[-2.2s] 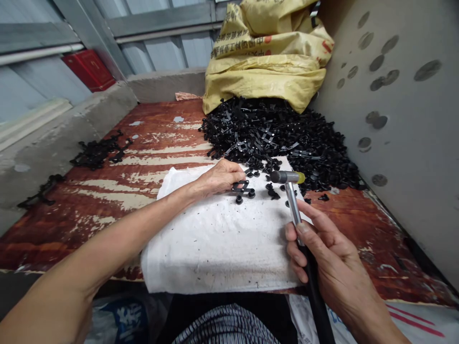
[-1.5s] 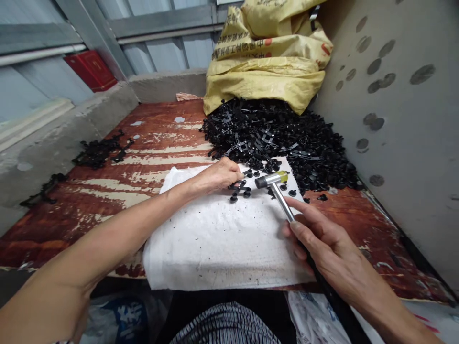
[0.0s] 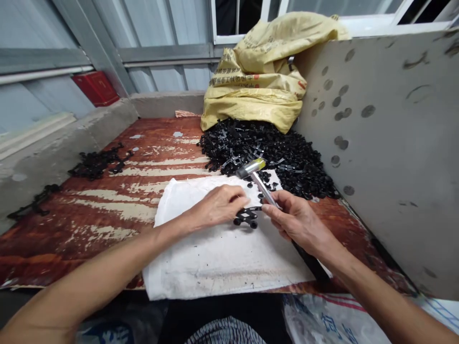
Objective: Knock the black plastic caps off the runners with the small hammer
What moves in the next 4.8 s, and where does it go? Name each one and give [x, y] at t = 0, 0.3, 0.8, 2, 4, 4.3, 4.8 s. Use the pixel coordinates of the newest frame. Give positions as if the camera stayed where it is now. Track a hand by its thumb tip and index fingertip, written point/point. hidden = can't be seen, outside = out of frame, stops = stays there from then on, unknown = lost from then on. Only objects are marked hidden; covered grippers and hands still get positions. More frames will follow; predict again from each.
small hammer with yellow tip: [283, 216] [281, 218] [294, 234] [295, 233] [325, 226] [325, 227] [328, 229]
black plastic runner with caps: [246, 215] [244, 211] [240, 195] [240, 192] hidden hidden hidden
left hand: [246, 202]/[239, 212] [244, 202]/[238, 218] [245, 189]/[243, 193] [245, 187]/[239, 192] [151, 138]/[153, 144] [240, 172]/[247, 163] [232, 162]/[240, 150]
right hand: [262, 201]/[266, 206] [263, 203]/[269, 209] [279, 210]/[284, 219] [281, 212]/[281, 218] [310, 199]/[310, 201] [314, 201]/[308, 202] [312, 202]/[307, 202]

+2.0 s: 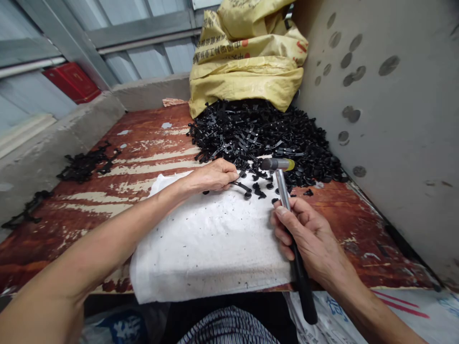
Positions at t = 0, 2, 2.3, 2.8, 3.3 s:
small hammer with yellow tip: [291, 229] [328, 218] [328, 219] [331, 221] [333, 221]
left hand: [237, 179]/[229, 184] [124, 132]/[127, 139] [230, 161]/[239, 150] [219, 151]/[228, 135] [257, 204]/[262, 188]
right hand: [274, 206]/[276, 212] [310, 188]/[310, 189] [315, 190]/[308, 190] [313, 191]/[307, 191] [316, 191]/[312, 191]

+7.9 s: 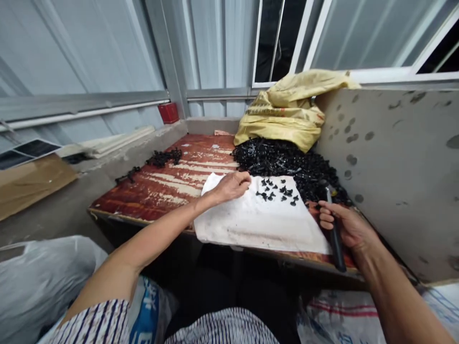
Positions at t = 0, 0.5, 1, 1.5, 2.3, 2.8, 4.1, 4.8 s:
small hammer with yellow tip: [333, 224] [330, 216] [328, 215] [324, 216] [265, 200] [281, 207] stops
black plastic runner with caps: hidden hidden [239, 152] [244, 184] [243, 197] [238, 185] stops
left hand: [247, 184]/[251, 189] [254, 153]/[254, 158] [238, 154]/[237, 150] [237, 183]/[237, 181] [255, 191]/[249, 200] [243, 182]/[240, 181] stops
right hand: [321, 198]/[317, 199] [319, 197]/[320, 200] [318, 198]/[318, 199] [311, 196]/[318, 201] [251, 190]/[257, 199] [271, 193]/[275, 202] [271, 194]/[275, 201] [268, 196]/[263, 197]

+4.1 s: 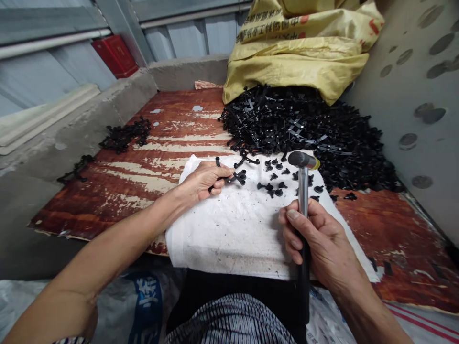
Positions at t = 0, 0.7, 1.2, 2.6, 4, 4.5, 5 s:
small hammer with yellow tip: [303, 229] [295, 223] [293, 187] [326, 220] hidden [324, 238] [326, 236]
black plastic runner with caps: [228, 177] [229, 175] [228, 175] [221, 187] [241, 194] [242, 177] [242, 177]
left hand: [235, 171]/[231, 172] [232, 173]/[227, 168] [232, 172]/[226, 169] [227, 178]/[225, 179] [245, 184]/[245, 186] [246, 176]/[241, 171] [245, 174]/[240, 171]
right hand: [286, 208]/[290, 212] [278, 205]/[268, 201] [287, 193]/[268, 155] [312, 213]/[295, 187] unknown

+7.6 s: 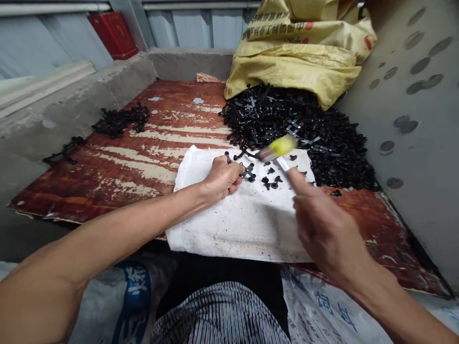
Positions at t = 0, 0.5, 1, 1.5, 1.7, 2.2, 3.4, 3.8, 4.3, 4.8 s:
small hammer with yellow tip: [305, 203] [315, 212] [316, 221] [291, 214] [295, 215] [299, 215] [299, 217] [314, 204] [301, 208] [307, 209]
black plastic runner with caps: [240, 170] [239, 193] [243, 200] [241, 194] [239, 188] [242, 189] [240, 185] [239, 184] stops
left hand: [244, 170]/[238, 163] [239, 181]/[242, 185] [251, 189]/[243, 200] [249, 184]/[243, 196] [247, 178]/[239, 189] [249, 177]/[240, 188] [248, 177]/[237, 186] [249, 175]/[239, 184] [247, 176]/[238, 184] [237, 160]/[229, 159]
right hand: [298, 202]/[284, 166] [310, 209]/[290, 184] [300, 196]/[290, 181] [276, 192]/[277, 201] [282, 192]/[284, 200] [285, 194]/[288, 201] [288, 194]/[282, 193] [305, 201]/[294, 167] [299, 209]/[280, 178] [300, 206]/[288, 177]

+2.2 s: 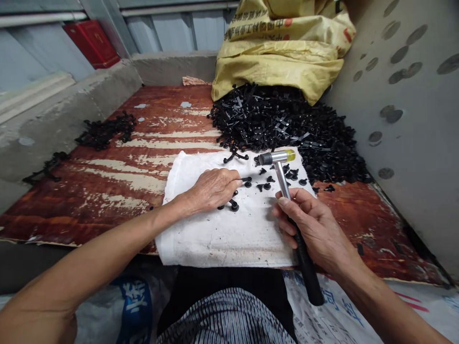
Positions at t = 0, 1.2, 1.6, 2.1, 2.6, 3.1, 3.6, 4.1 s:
small hammer with yellow tip: [292, 218] [293, 219] [307, 206] [294, 210] [300, 211] [313, 221] [294, 205] [317, 219]
black plastic runner with caps: [233, 194] [231, 191] [230, 189] [231, 190] [229, 187] [230, 187] [226, 182] [246, 190]
left hand: [240, 181]/[231, 193] [239, 180]/[229, 191] [240, 179]/[230, 189] [238, 179]/[230, 188] [225, 165]/[218, 164] [234, 182]/[229, 169] [222, 191]/[223, 186] [247, 186]/[236, 194]
right hand: [276, 198]/[281, 203] [280, 197]/[275, 195] [297, 203]/[283, 169] [292, 212]/[270, 180] [293, 208]/[279, 179] [305, 218]/[289, 192] [290, 201]/[273, 179] [304, 202]/[295, 182]

